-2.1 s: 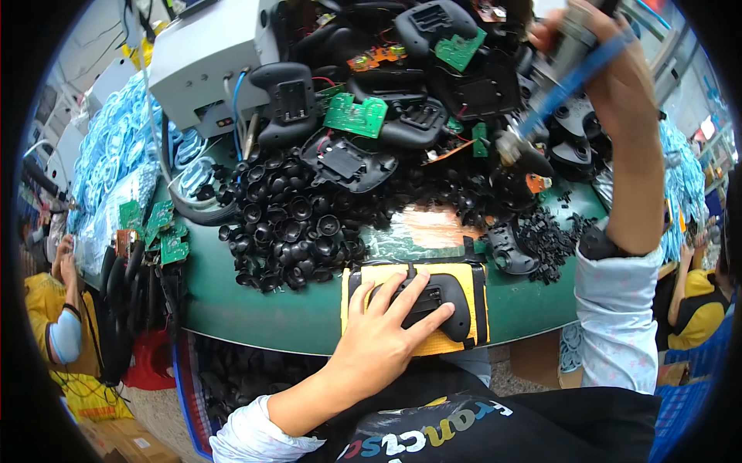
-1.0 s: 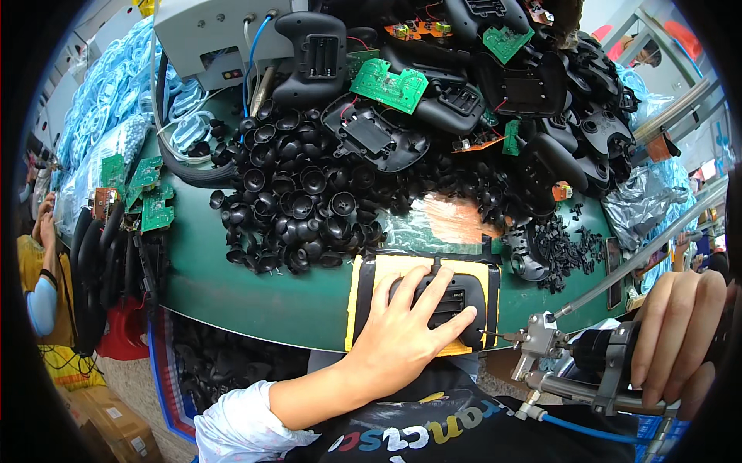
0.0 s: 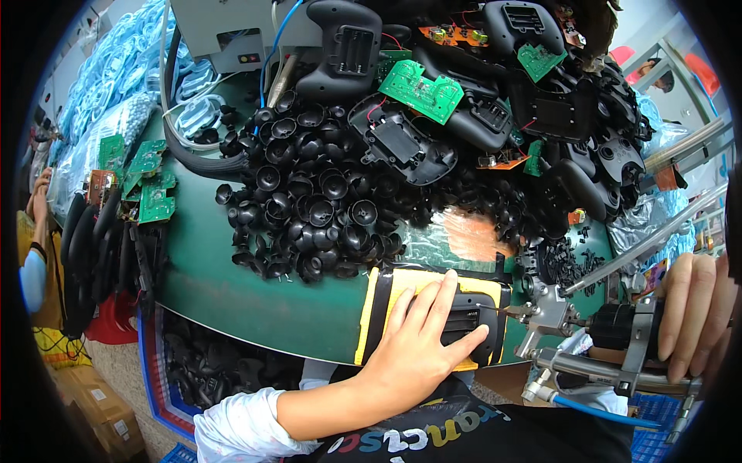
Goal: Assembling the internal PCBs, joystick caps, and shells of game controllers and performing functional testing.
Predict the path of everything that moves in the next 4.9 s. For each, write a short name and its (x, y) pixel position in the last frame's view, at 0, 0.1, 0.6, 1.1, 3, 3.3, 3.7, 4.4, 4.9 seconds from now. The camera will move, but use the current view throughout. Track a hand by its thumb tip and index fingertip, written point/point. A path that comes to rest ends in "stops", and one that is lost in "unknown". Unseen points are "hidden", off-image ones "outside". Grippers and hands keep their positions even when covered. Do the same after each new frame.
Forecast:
electric screwdriver with blue hose: (620, 328) (606, 316) (616, 316) (626, 316) hidden (537, 459) (464, 448) (684, 164) (646, 102)
assembled black game controller: (454, 321) (454, 322) (454, 318) (450, 323) (455, 310) (470, 307) (469, 299) (465, 326) (458, 320)
left hand: (444, 348)/(484, 328) (446, 350)/(485, 329) (458, 353)/(484, 326) (454, 351)/(453, 285) (448, 319)/(450, 278) (450, 316)/(453, 276) (450, 313)/(451, 275) (442, 371)/(447, 319) (453, 346)/(447, 306)

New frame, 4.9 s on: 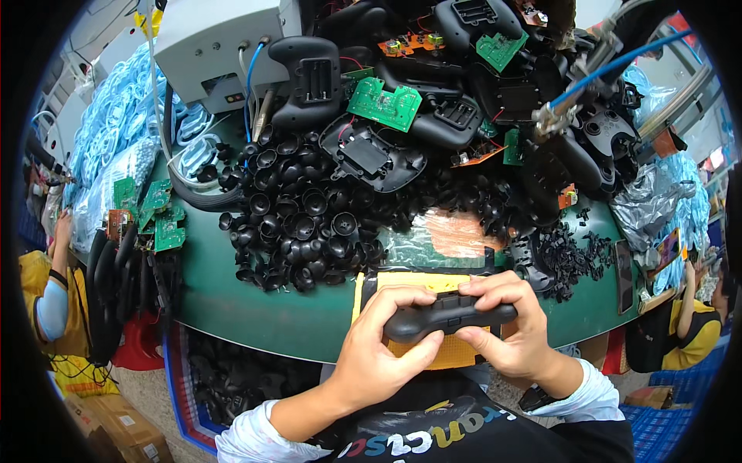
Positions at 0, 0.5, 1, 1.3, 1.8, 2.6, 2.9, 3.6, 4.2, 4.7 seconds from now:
assembled black game controller: (450, 316) (447, 317) (513, 122) (503, 151) stops
black controller back shell: (372, 155) (372, 155) (366, 152) (301, 217) (407, 310) (447, 348) (450, 347) (441, 312) (454, 315) (454, 311)
orange and green circuit board: (384, 104) (384, 104) (384, 104) (409, 175) (453, 324) (453, 316) (442, 322) (410, 299) (430, 304) (439, 303)
small black plastic switch piece: hidden hidden hidden hidden hidden hidden hidden (552, 300) (495, 319) (466, 323)
left hand: (439, 341)/(429, 301) (437, 338)/(424, 315) (331, 333)/(316, 284) (327, 264)/(315, 226) (347, 307)/(401, 286) (446, 328)/(456, 290) (432, 332)/(440, 295) (409, 327)/(389, 286) (436, 338)/(419, 287) (446, 343)/(422, 302)
right hand: (454, 337)/(477, 305) (450, 348)/(478, 315) (400, 200)/(394, 180) (381, 303)/(373, 278) (457, 308)/(454, 295) (478, 350)/(471, 309) (467, 334)/(463, 321) (552, 305)/(559, 304) (496, 329)/(499, 320) (473, 324)/(471, 314)

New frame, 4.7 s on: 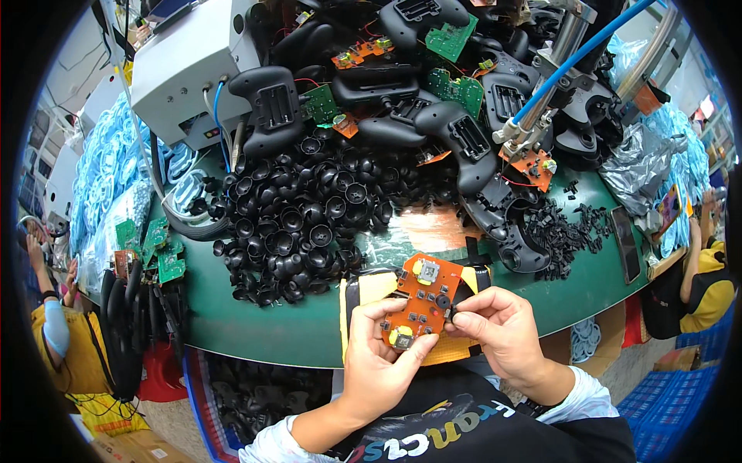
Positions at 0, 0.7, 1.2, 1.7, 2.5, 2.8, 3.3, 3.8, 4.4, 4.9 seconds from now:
black controller back shell: (431, 307) (431, 298) (429, 299) (435, 308) (454, 320) (452, 339) (450, 332) (449, 332) (443, 328) (438, 316)
orange and green circuit board: (421, 301) (424, 294) (430, 296) (426, 299) (430, 314) (442, 328) (452, 312) (471, 288) (462, 291) (447, 304)
left hand: (432, 339)/(401, 302) (437, 335)/(399, 303) (435, 331)/(401, 304) (443, 341)/(398, 287) (426, 323)/(428, 307) (443, 337)/(440, 323) (452, 337)/(446, 298) (434, 362)/(421, 344) (435, 353)/(417, 346) (406, 337)/(398, 330)
right hand: (458, 317)/(456, 308) (461, 310)/(461, 300) (458, 313)/(464, 302) (459, 318)/(465, 307) (458, 342)/(488, 248) (460, 361)/(441, 277) (464, 338)/(448, 273) (490, 269)/(489, 235) (486, 281)/(486, 246) (467, 304)/(475, 273)

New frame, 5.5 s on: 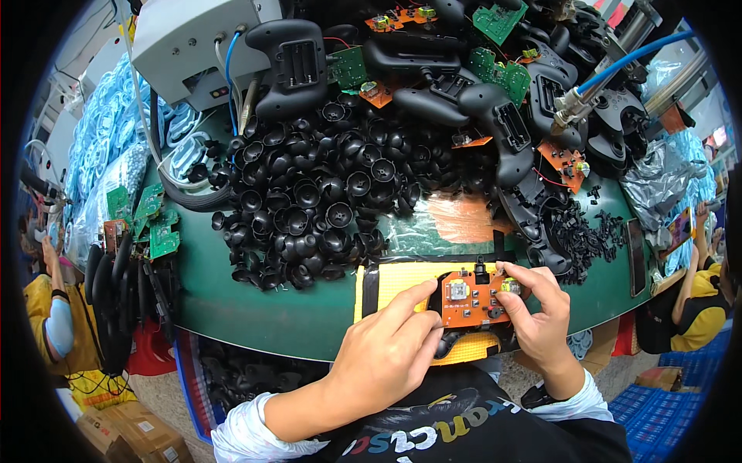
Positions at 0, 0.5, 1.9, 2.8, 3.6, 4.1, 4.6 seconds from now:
orange and green circuit board: (478, 299) (475, 295) (456, 310) stops
left hand: (433, 341)/(429, 329) (424, 327)/(427, 315) (428, 371)/(437, 339) (418, 358)/(444, 336) (422, 359)/(446, 338) (432, 360)/(452, 339) (431, 359)/(448, 336)
right hand: (496, 299)/(506, 266) (495, 291)/(504, 263) (479, 309)/(488, 278) (486, 314)/(490, 287) (477, 353)/(471, 339) (477, 342)/(486, 317) (459, 292)/(455, 272)

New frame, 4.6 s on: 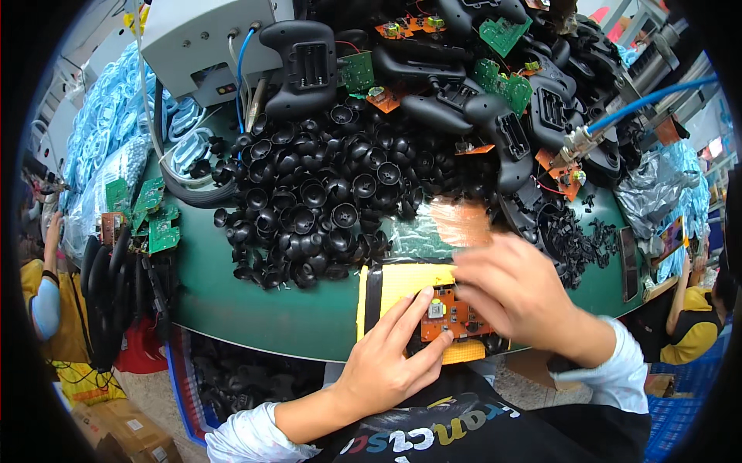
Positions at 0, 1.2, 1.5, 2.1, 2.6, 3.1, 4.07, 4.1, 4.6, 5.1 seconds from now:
black joystick cap: hidden (508, 281) (509, 288) (488, 302) (487, 304) (487, 301) (470, 292) (470, 292) hidden hidden
black joystick cap: hidden hidden (337, 210) (435, 311) (435, 309) (433, 308) (411, 300) (411, 300) (415, 301) (418, 302)
black controller front shell: (547, 249) (547, 249) (547, 249) (547, 249) (547, 249) (547, 249) (565, 245) (566, 243) (456, 307) (442, 309)
left hand: (431, 359)/(448, 336) (354, 235)/(347, 222) (349, 219)/(340, 218) (429, 324)/(429, 304) (431, 324)/(429, 305) (432, 323)/(430, 301) (420, 336)/(414, 263) (419, 332)/(414, 262) (437, 300)/(437, 244) (432, 340)/(417, 274)
right hand: (460, 292)/(456, 272) (510, 294)/(514, 276) (510, 302)/(519, 289) (494, 316)/(496, 304) (493, 319)/(494, 307) (494, 314)/(495, 300) (579, 261)/(582, 245) (590, 258)/(590, 242) (496, 336)/(512, 245) (461, 339)/(461, 277)

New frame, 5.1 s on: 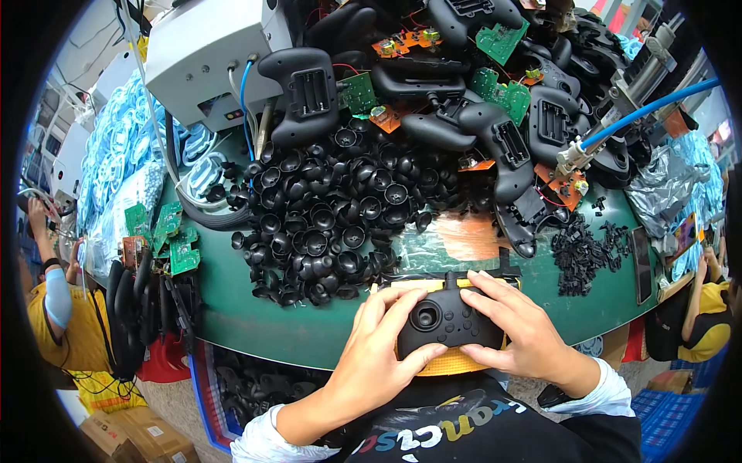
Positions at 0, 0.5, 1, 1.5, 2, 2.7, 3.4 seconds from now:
black controller back shell: (452, 332) (451, 331) (456, 367) (467, 327) (458, 356) (449, 352) (451, 325)
black controller front shell: (450, 322) (450, 323) (455, 377) (470, 351) (463, 368) (452, 364) (452, 336)
left hand: (440, 352)/(424, 290) (435, 356)/(417, 300) (453, 379)/(456, 348) (446, 379)/(421, 322) (444, 377)/(443, 335) (429, 385)/(424, 354) (448, 375)/(454, 352)
right hand: (468, 350)/(467, 292) (460, 354)/(462, 295) (462, 384)/(465, 355) (477, 377)/(492, 306) (484, 379)/(481, 332) (471, 364)/(470, 333) (631, 149)/(638, 112)

